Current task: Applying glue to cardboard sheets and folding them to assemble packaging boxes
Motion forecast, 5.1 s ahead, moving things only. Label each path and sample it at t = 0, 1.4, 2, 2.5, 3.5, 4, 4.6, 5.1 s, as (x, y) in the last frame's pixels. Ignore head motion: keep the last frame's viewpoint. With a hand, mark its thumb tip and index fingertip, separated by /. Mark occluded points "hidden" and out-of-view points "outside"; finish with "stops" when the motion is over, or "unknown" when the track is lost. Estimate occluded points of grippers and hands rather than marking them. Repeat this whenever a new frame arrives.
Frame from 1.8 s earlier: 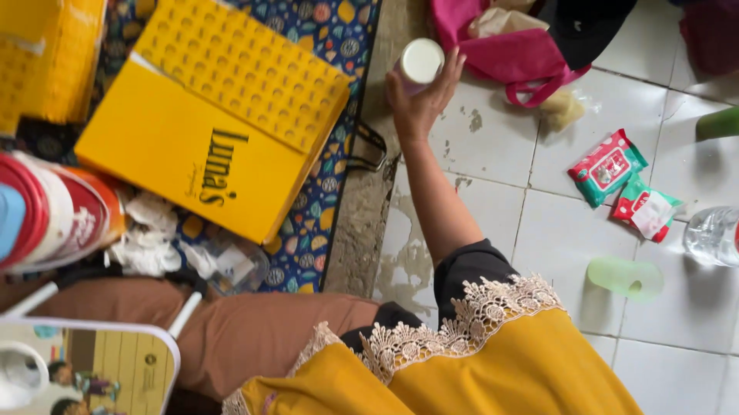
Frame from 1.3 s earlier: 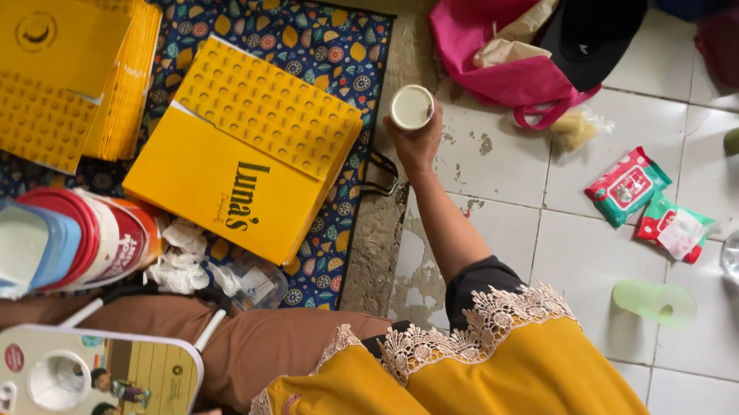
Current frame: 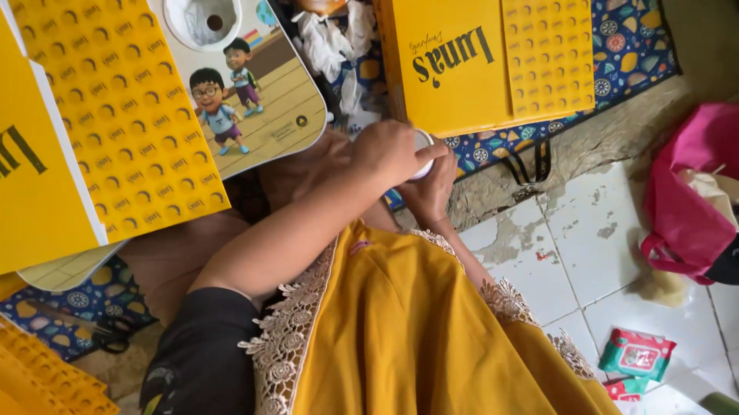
purple bottle: (420, 168) (384, 165) (413, 155) (436, 155) (426, 157) (417, 157) stops
white bottle lid with strap: (420, 150) (350, 131) (261, 104) stops
crumpled white tissue: (350, 92) (350, 92) (350, 92) (372, 82) (405, 149) stops
left hand: (434, 161)/(407, 142) (383, 147)/(346, 116) (376, 124)/(376, 103) (370, 103)/(377, 97) (400, 149)/(412, 125) stops
right hand: (391, 166)/(430, 137) (363, 180)/(398, 136) (390, 171)/(436, 132) (412, 170)/(459, 132) (416, 174)/(441, 127) (414, 172)/(429, 127) stops

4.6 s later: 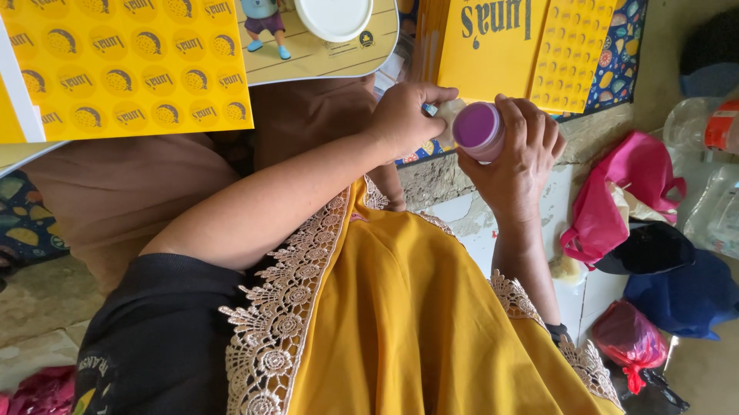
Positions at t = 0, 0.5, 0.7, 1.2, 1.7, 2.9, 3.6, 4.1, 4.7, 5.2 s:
purple bottle: (480, 130) (481, 132) (480, 131) (484, 133) (482, 140) (478, 138) (436, 136) (432, 136) (440, 116) (434, 98)
white bottle lid with strap: (334, 10) (334, 10) (334, 10) (334, 10) (334, 10) (334, 10) (334, 10) (334, 10) (357, 13) (434, 89)
crumpled white tissue: (447, 119) (447, 120) (447, 121) (450, 122) (452, 123) (448, 125) outside outside outside outside
left hand: (441, 118)/(457, 89) (441, 119)/(458, 88) (442, 119)/(458, 91) (445, 120)/(460, 90) (438, 121)/(456, 93) (445, 127)/(458, 99) outside unknown
right hand: (454, 143)/(502, 97) (454, 141)/(502, 100) (455, 142)/(501, 99) (459, 145)/(506, 101) (457, 152)/(505, 111) (456, 148)/(500, 107) (418, 159)/(462, 110) (403, 158)/(457, 106) (405, 143)/(461, 82) (370, 128)/(430, 75)

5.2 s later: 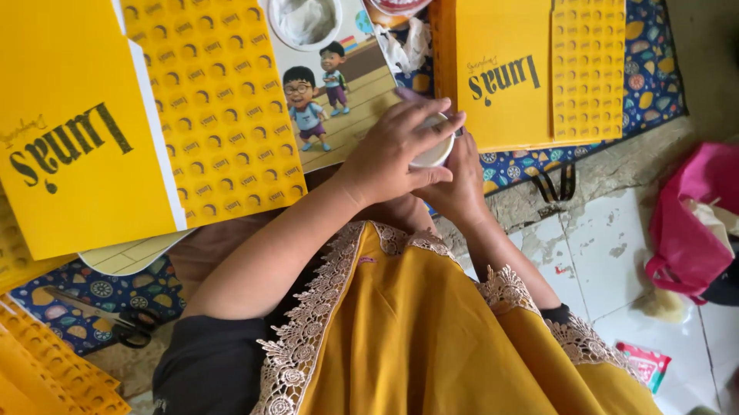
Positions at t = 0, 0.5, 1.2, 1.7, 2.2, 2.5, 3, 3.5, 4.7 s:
purple bottle: (450, 144) (436, 172) (422, 173) (424, 173) hidden hidden hidden (508, 179) (475, 128)
white bottle lid with strap: (431, 138) (434, 138) (421, 141) (421, 142) (431, 139) (447, 161) (479, 196) (534, 182) (524, 162)
yellow Luna's cardboard sheet: (133, 110) (133, 110) (133, 110) (133, 110) (133, 110) (133, 110) (133, 110) (133, 110) (114, 85)
left hand: (453, 179)/(461, 119) (439, 165)/(460, 128) (451, 136)/(417, 111) (447, 130)/(397, 124) (460, 216)/(464, 193) (452, 187)/(454, 137) (473, 213)/(487, 178) (462, 204)/(490, 173) (198, 206)/(179, 185)
right hand: (401, 177)/(442, 127) (400, 184)/(431, 135) (394, 191)/(437, 137) (394, 181)/(437, 133) (410, 183)/(439, 138) (412, 188)/(448, 145) (442, 198)/(478, 175) (492, 187)/(526, 175) (392, 23)/(380, 15)

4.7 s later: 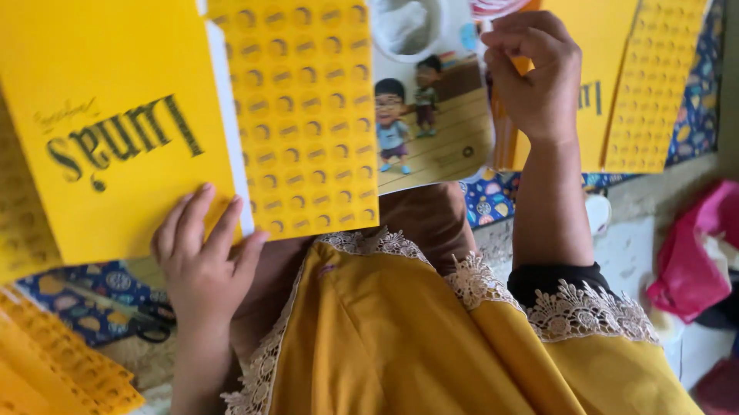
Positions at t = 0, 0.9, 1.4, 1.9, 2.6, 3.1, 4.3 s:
yellow Luna's cardboard sheet: (202, 104) (227, 91) (185, 82) (183, 92) (177, 93) (176, 93) (172, 117)
glue applicator stick: hidden hidden outside outside outside outside (406, 45)
left hand: (262, 229)/(241, 204) (293, 224)/(288, 213) (226, 255)/(228, 255) (204, 261)/(222, 265) (185, 265)/(189, 255) (186, 264)/(175, 251) (173, 239)/(142, 234)
right hand: (495, 48)/(487, 40) (476, 153)/(483, 158) outside outside outside outside (426, 45)/(421, 44)

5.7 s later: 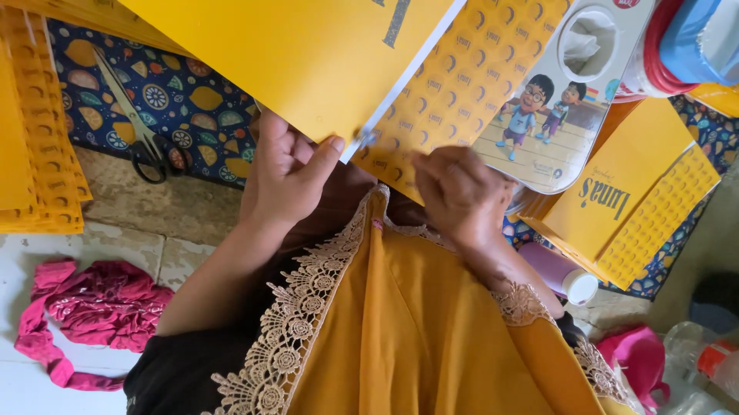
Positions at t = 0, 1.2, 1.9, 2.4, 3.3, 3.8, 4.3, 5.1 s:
glue applicator stick: (390, 144) (369, 168) (411, 109) (445, 81) (463, 61) (457, 74) (477, 50) (428, 102)
left hand: (335, 146)/(310, 107) (319, 147)/(294, 104) (308, 144)/(267, 85) (296, 152)/(256, 90) (293, 153)/(250, 91) (290, 152)/(251, 93) (287, 151)/(256, 95) (281, 148)/(234, 85)
right hand: (419, 158)/(419, 162) (402, 177)/(398, 176) (437, 127)/(435, 126) (472, 104)/(465, 104) (484, 85)/(483, 81) (476, 98)/(475, 98) (493, 77)/(491, 72) (454, 120)/(449, 121)

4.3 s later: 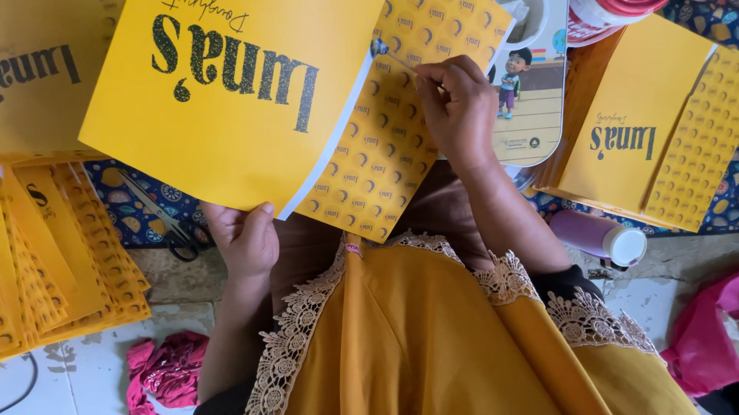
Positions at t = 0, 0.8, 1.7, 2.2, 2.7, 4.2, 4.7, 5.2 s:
yellow Luna's cardboard sheet: (306, 86) (307, 89) (310, 91) (309, 91) (312, 90) (317, 89) stops
glue applicator stick: (397, 59) (366, 122) (398, 58) (377, 100) (396, 60) (368, 113) (345, 172) (332, 198)
left hand: (265, 205)/(220, 170) (265, 202)/(207, 166) (264, 208)/(215, 172) (263, 203)/(206, 167) (263, 206)/(218, 168) (275, 197)/(220, 163) (271, 195)/(258, 165) (278, 183)/(265, 153)
right hand: (422, 76)/(419, 72) (397, 128)/(392, 131) (425, 71)/(421, 70) (407, 110)/(401, 111) (424, 73)/(421, 72) (395, 126)/(397, 125) (372, 174)/(374, 182) (360, 195)/(359, 198)

